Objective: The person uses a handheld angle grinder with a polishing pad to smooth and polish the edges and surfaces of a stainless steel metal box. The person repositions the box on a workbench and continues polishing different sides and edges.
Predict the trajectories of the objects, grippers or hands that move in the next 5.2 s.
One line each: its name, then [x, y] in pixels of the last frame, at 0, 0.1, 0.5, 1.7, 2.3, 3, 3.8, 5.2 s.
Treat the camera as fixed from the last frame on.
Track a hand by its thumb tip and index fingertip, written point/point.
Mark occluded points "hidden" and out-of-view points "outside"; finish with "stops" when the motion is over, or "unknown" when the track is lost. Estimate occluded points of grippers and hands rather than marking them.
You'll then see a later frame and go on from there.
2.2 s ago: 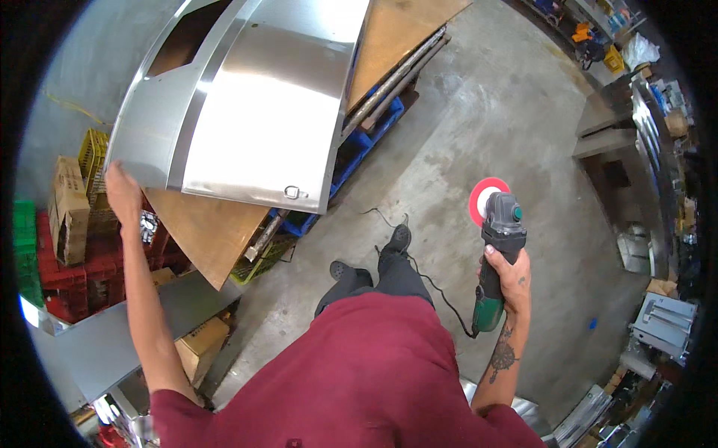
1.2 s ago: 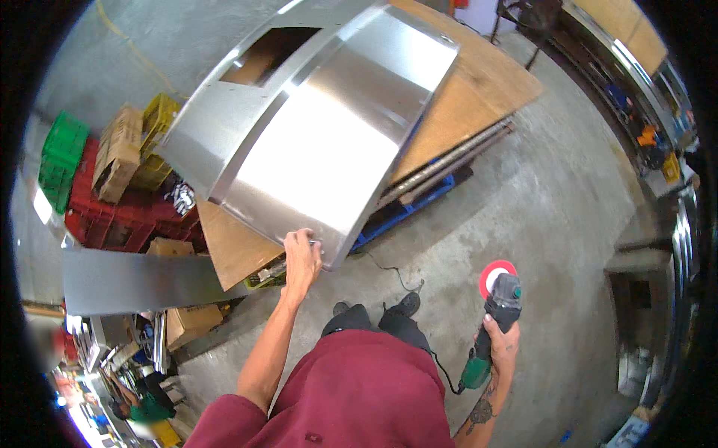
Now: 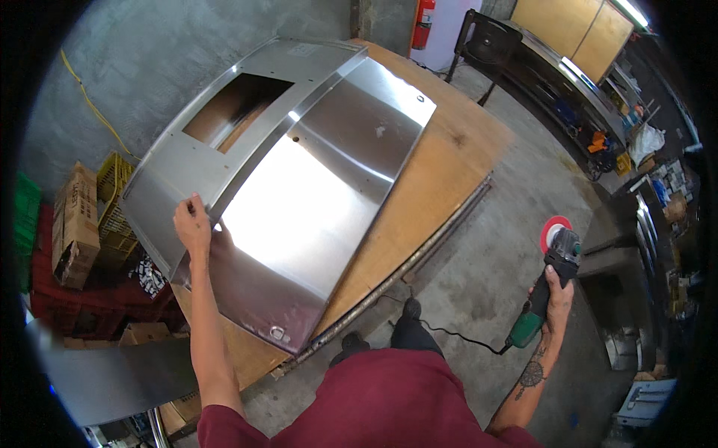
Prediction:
stainless steel box: [286, 179] [283, 181] [275, 177] [301, 202] [306, 187] [290, 170] [302, 196] [302, 196]
green angle grinder with red pad: [547, 280] [550, 258] [532, 194] [538, 190] [532, 202] [539, 202] [527, 188] [489, 247]
left hand: [199, 194]/[198, 201] [216, 171]/[213, 176] [321, 93]/[314, 83] [389, 129]/[389, 109] [229, 215]/[198, 207] [399, 96]/[393, 92] [534, 222]/[516, 210] [381, 138]/[372, 100]
right hand: [550, 265]/[549, 269] [551, 244]/[550, 249] [530, 190]/[530, 196] [536, 177]/[534, 185] [526, 191]/[526, 192] [532, 206]/[534, 207] [528, 182]/[521, 190] [486, 241]/[487, 239]

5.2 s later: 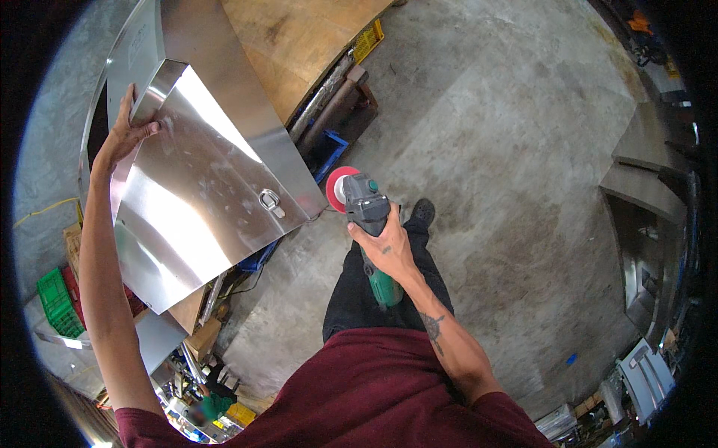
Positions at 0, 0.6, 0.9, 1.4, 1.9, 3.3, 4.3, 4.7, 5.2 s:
left hand: [157, 124]/[133, 83] [156, 121]/[132, 82] [158, 119]/[135, 82] [161, 118]/[141, 83] [165, 115]/[141, 79] [163, 116]/[140, 81] [165, 117]/[144, 81] [170, 112]/[148, 77] [170, 112]/[149, 79]
right hand: [351, 227]/[379, 201] [349, 227]/[378, 203] [349, 227]/[377, 204] [342, 235]/[375, 207] [343, 238]/[375, 208] [348, 234]/[381, 204] [348, 236]/[380, 205] [347, 241]/[380, 204] [346, 243]/[379, 205]

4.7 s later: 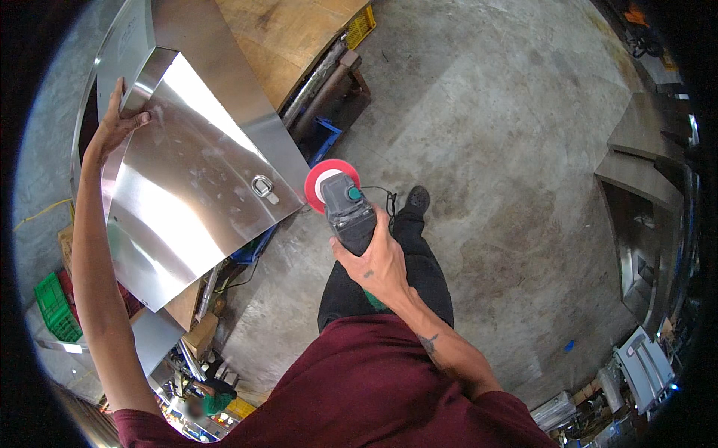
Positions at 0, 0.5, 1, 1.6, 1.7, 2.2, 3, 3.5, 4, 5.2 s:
right hand: [335, 243]/[370, 202] [335, 246]/[369, 203] [334, 245]/[368, 204] [334, 246]/[369, 205] [337, 239]/[370, 203] [339, 229]/[373, 197] [336, 232]/[371, 201] [334, 238]/[370, 204] [333, 245]/[369, 205] [344, 226]/[373, 197]

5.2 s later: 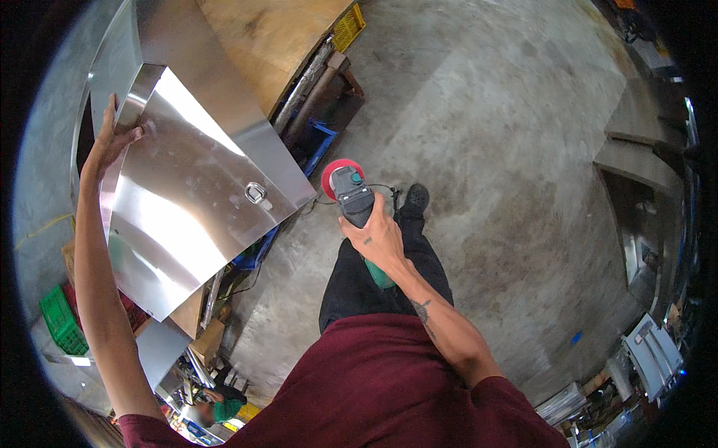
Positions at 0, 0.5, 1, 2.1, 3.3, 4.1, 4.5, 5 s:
green angle grinder with red pad: [360, 217] [360, 216] [354, 218] [362, 236] [314, 243] stops
left hand: [142, 127]/[119, 95] [142, 127]/[119, 94] [144, 127]/[120, 95] [148, 114]/[127, 76] [144, 97]/[131, 68] stops
right hand: [344, 221]/[371, 192] [339, 221]/[370, 200] [334, 224]/[363, 205] [352, 229]/[373, 214] [307, 234]/[337, 223] [308, 231]/[338, 223] [306, 232]/[337, 225] [305, 236]/[339, 225]

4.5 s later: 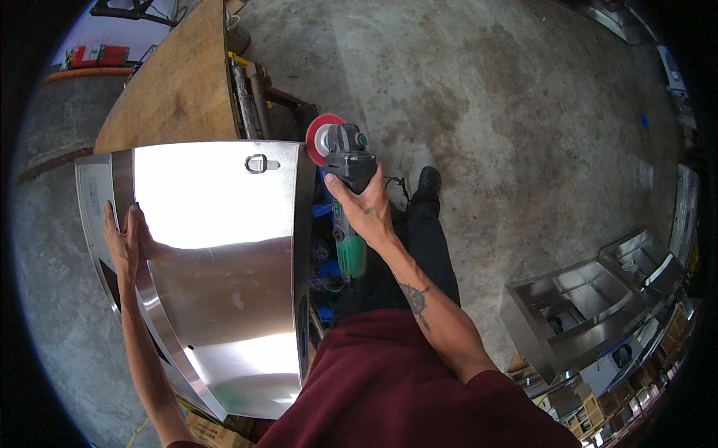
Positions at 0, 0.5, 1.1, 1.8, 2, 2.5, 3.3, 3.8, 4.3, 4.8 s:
green angle grinder with red pad: [349, 190] [348, 190] [355, 186] [354, 187] [349, 187] [357, 185] [352, 191] [362, 191] [364, 175] [364, 170]
right hand: [328, 179]/[356, 164] [328, 179]/[356, 162] [338, 169]/[365, 159] [337, 168]/[358, 160] [332, 174]/[355, 162] [341, 169]/[363, 160] [334, 178]/[353, 161] [344, 173]/[364, 160] [343, 158]/[366, 148] [340, 155]/[376, 137]

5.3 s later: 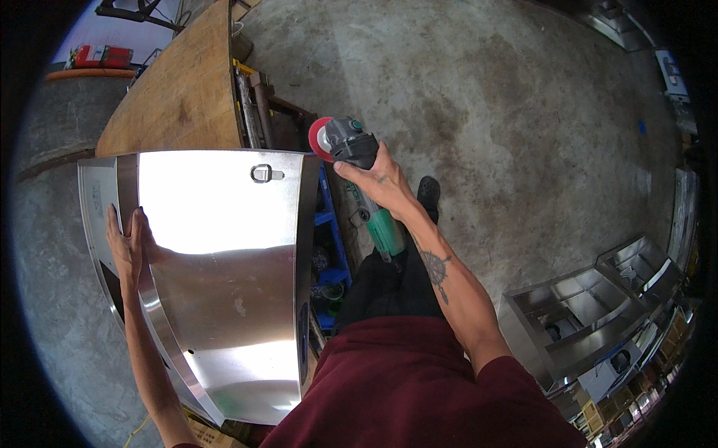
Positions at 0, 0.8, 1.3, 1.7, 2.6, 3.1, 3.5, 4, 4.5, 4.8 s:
green angle grinder with red pad: [362, 179] [361, 180] [376, 184] [405, 179] [442, 141] [378, 158] [367, 193] [369, 198] [371, 199] [353, 198]
right hand: [337, 167]/[369, 150] [333, 170]/[370, 146] [355, 168]/[382, 157] [390, 162]/[404, 158] [427, 124]/[432, 119] [361, 168]/[390, 119] [341, 203]/[375, 131] [338, 204]/[372, 133] [338, 203]/[373, 133] [317, 205]/[353, 128]

